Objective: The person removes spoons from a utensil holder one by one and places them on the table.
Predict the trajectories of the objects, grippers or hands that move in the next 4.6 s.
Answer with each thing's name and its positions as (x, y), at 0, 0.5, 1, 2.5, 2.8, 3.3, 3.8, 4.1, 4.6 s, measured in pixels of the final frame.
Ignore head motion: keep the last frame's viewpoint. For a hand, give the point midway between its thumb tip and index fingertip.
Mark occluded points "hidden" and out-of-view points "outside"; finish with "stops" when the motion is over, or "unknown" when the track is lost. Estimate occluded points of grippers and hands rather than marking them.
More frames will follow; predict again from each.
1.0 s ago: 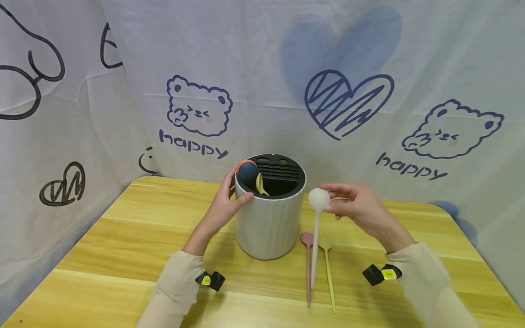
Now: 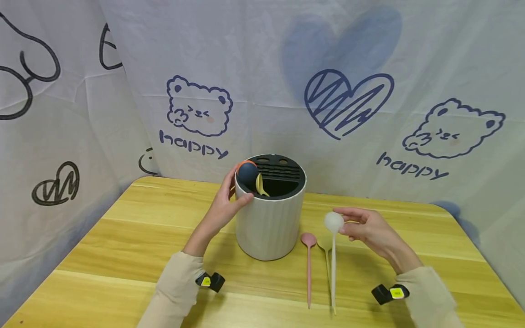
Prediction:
white spoon: (334, 252) (346, 258) (345, 261) (346, 268) (346, 268) (347, 268) (349, 271) stops
right hand: (329, 217) (338, 223) (338, 229) (336, 237) (336, 237) (337, 236) (338, 227) (332, 221) (324, 208)

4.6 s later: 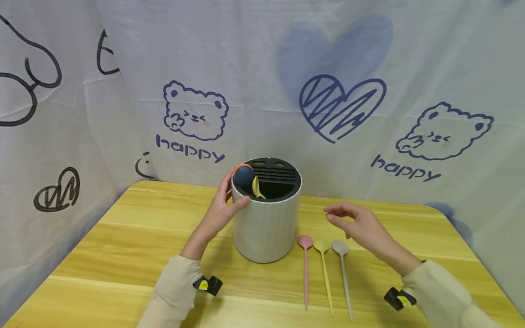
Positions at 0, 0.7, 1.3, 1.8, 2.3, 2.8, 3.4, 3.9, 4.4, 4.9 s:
yellow spoon: (257, 189) (257, 189) (257, 189) (257, 189) (255, 186) (256, 187) (258, 190) (260, 181) (268, 177) (272, 170)
right hand: (320, 210) (291, 192) (275, 185) (260, 187) (254, 190) (255, 191) (259, 190) (261, 177) (267, 169) (274, 161)

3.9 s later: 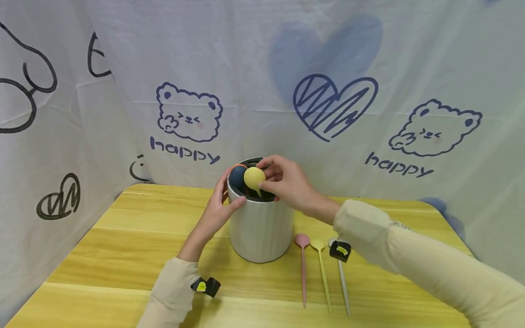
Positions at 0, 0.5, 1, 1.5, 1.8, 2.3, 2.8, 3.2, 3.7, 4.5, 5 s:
yellow spoon: (256, 181) (263, 177) (268, 170) (273, 165) (279, 155) (292, 138) (297, 154) (301, 176) (305, 203) (311, 238) (318, 243)
right hand: (256, 177) (262, 169) (269, 161) (274, 149) (282, 134) (298, 115) (298, 127) (300, 149) (307, 174) (311, 204) (313, 210)

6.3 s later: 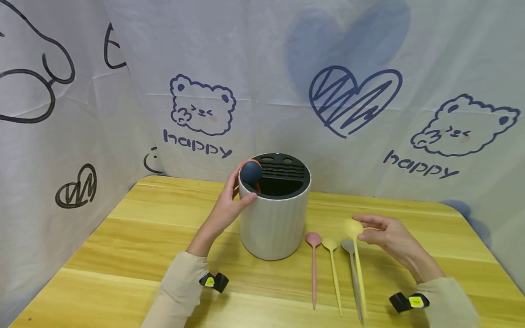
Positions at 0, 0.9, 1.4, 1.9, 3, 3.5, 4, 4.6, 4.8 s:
yellow spoon: (358, 261) (374, 270) (374, 272) stops
right hand: (349, 222) (363, 235) (362, 239) (362, 241) (363, 239) (362, 229) (343, 221) (319, 197) (316, 183)

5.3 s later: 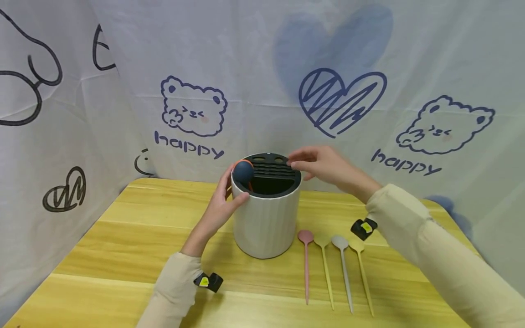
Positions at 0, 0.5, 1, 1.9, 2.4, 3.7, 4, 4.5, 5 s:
orange spoon: (250, 186) (250, 186) (243, 161) (251, 165) (254, 172) (266, 160) (269, 154) (271, 139) (276, 150)
right hand: (286, 163) (260, 162) (247, 161) (250, 169) (257, 166) (269, 140) (273, 133) (275, 113) (278, 119)

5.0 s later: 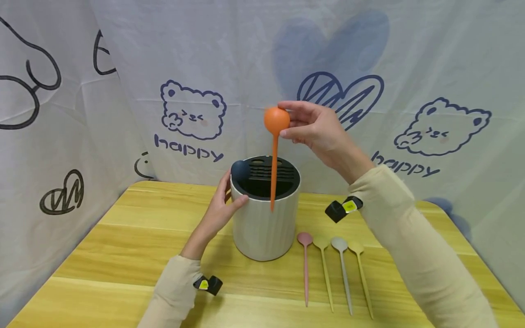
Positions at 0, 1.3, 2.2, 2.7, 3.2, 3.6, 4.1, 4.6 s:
orange spoon: (275, 153) (288, 236) (314, 246) (339, 248) (355, 250) (376, 263) (381, 268) (382, 273)
right hand: (277, 122) (286, 204) (309, 212) (333, 215) (347, 217) (362, 229) (366, 236) (366, 241)

